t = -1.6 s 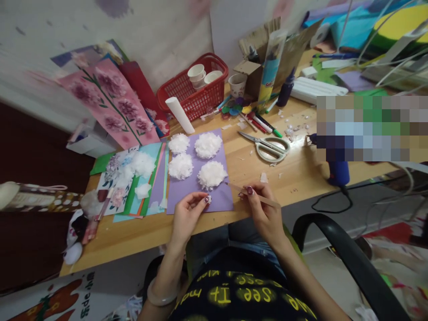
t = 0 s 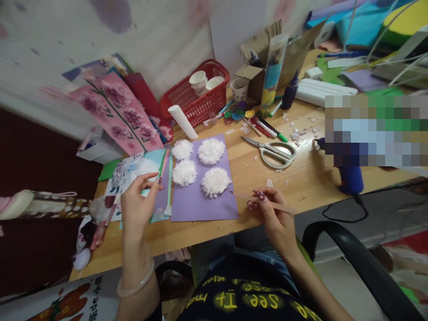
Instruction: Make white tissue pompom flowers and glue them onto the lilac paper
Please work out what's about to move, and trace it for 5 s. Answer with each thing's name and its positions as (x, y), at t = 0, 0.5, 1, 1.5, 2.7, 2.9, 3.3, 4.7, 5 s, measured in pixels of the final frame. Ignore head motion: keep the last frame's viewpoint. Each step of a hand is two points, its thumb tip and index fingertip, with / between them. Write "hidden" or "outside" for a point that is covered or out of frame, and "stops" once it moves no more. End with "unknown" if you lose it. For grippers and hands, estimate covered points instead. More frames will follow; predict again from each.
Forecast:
flat wooden craft stick: (265, 202) (260, 201) (254, 201) (254, 201) (255, 204) (237, 205) (227, 210) (239, 208) (251, 207)
small white tissue piece: hidden hidden (144, 203) (149, 203) (132, 205) (166, 209) (192, 206) (207, 211) (212, 210)
left hand: (157, 182)/(156, 176) (142, 200)/(141, 201) (143, 206)/(137, 198) (147, 204)/(141, 196) (136, 207)/(130, 197) (160, 211)/(157, 197) (190, 206)/(186, 192) (203, 204)/(204, 193) (212, 211)/(208, 196)
right hand: (260, 195)/(255, 195) (253, 191)/(255, 192) (247, 192)/(248, 192) (246, 193)/(247, 193) (248, 195)/(247, 196) (237, 196)/(234, 198) (227, 200)/(222, 202) (239, 198)/(235, 198) (254, 196)/(247, 196)

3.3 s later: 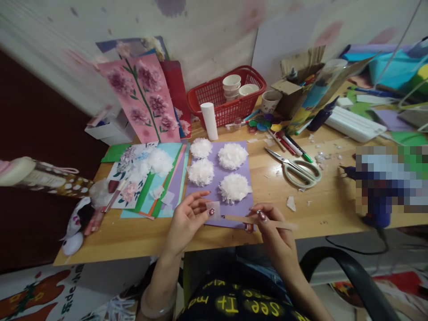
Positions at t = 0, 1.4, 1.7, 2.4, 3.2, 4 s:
flat wooden craft stick: (259, 222) (272, 222) (285, 224) (272, 208) (266, 202) (292, 218)
small white tissue piece: (214, 210) (229, 218) (234, 218) (236, 195) hidden hidden
left hand: (214, 209)/(208, 194) (229, 211)/(225, 198) (238, 220)/(230, 202) (229, 192)/(231, 178) (211, 196)/(213, 186) (162, 201)/(163, 202)
right hand: (261, 212)/(252, 213) (274, 212)/(266, 211) (290, 214)/(280, 212) (268, 203)/(264, 195) (263, 195)/(259, 187) (285, 206)/(286, 204)

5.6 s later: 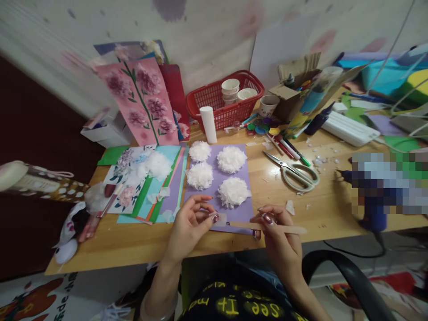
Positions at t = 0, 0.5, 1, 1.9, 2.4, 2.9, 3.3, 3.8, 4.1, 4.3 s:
flat wooden craft stick: (265, 226) (265, 225) (267, 223) (298, 222) (277, 216) (263, 209) (268, 210) (328, 237) (340, 214) (345, 205)
small white tissue piece: (220, 219) (225, 219) (226, 219) (229, 208) (237, 199) hidden hidden hidden hidden hidden
left hand: (218, 215)/(209, 199) (222, 214)/(217, 201) (223, 217)/(218, 199) (231, 211)/(225, 199) (231, 196)/(230, 183) (227, 195)/(232, 186) (213, 201)/(219, 197) (168, 200)/(170, 192) (147, 197)/(148, 195) (159, 194)/(157, 193)
right hand: (267, 216)/(261, 213) (266, 213)/(261, 212) (270, 210)/(265, 207) (299, 213)/(294, 209) (271, 209)/(270, 202) (260, 205)/(258, 196) (265, 203)/(264, 194) (325, 225)/(334, 221) unknown

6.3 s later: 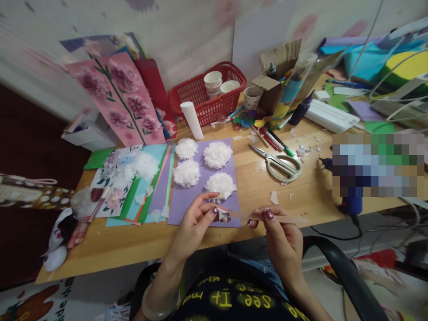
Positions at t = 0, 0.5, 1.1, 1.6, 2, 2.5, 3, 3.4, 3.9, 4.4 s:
flat wooden craft stick: (267, 218) (277, 211) (266, 207) (259, 204) (252, 200) (261, 198) (279, 225) (273, 233) (295, 213) (256, 200)
small white tissue piece: (222, 214) (212, 208) (228, 194) (228, 194) hidden hidden hidden hidden hidden hidden
left hand: (221, 207)/(218, 195) (213, 208)/(202, 193) (222, 194)/(220, 174) (222, 188)/(222, 171) (211, 189)/(212, 175) (199, 209)/(205, 201) (243, 230)/(244, 224) (243, 237)/(242, 246) (211, 220)/(220, 223) (228, 226)/(228, 212)
right hand: (267, 212)/(255, 217) (276, 205)/(264, 209) (261, 203)/(253, 204) (256, 202)/(247, 200) (249, 198)/(241, 197) (256, 193)/(247, 197) (285, 221)/(272, 224) (279, 227)/(264, 232) (292, 205)/(281, 212) (255, 196)/(248, 201)

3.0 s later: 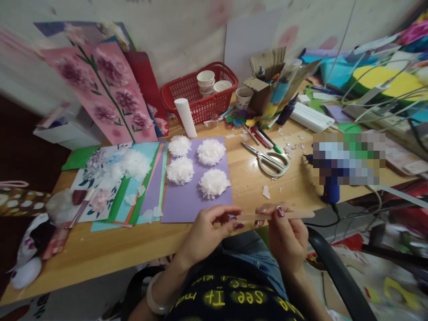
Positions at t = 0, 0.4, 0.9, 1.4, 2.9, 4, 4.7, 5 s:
flat wooden craft stick: (274, 215) (269, 223) (287, 203) (251, 194) (251, 196) (242, 199) (253, 202) (257, 203)
left hand: (240, 222)/(241, 217) (242, 228)/(240, 238) (208, 215)/(216, 218) (225, 221)/(223, 208) (225, 220)/(227, 217) (225, 221)/(226, 218) (216, 206)/(218, 207) (197, 205)/(197, 210)
right hand: (279, 211)/(267, 214) (274, 216)/(260, 222) (284, 196)/(274, 203) (250, 190)/(243, 195) (250, 192)/(242, 205) (238, 194)/(232, 202) (252, 196)/(245, 208) (257, 195)/(249, 204)

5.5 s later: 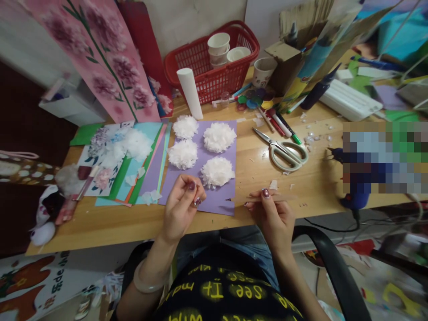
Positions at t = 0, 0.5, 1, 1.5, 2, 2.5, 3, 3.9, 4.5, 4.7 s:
flat wooden craft stick: (261, 199) (269, 206) (272, 205) (269, 179) (266, 159) (255, 162) (245, 165) (242, 162) (241, 160) (242, 158)
left hand: (196, 181)/(194, 188) (228, 198)/(218, 201) (217, 193)/(217, 204) (212, 201)/(212, 221) (221, 198)/(215, 212) (235, 193)/(236, 185) (223, 204)/(225, 202) (290, 210)/(289, 216) (254, 201)/(241, 221) (248, 202)/(235, 220)
right hand: (264, 191)/(253, 198) (281, 190)/(264, 207) (285, 191)/(263, 206) (271, 175)/(260, 177) (249, 165)/(249, 172) (249, 175)/(245, 160) (248, 164)/(244, 167) (277, 205)/(277, 221) (239, 171)/(230, 167) (240, 165)/(233, 169)

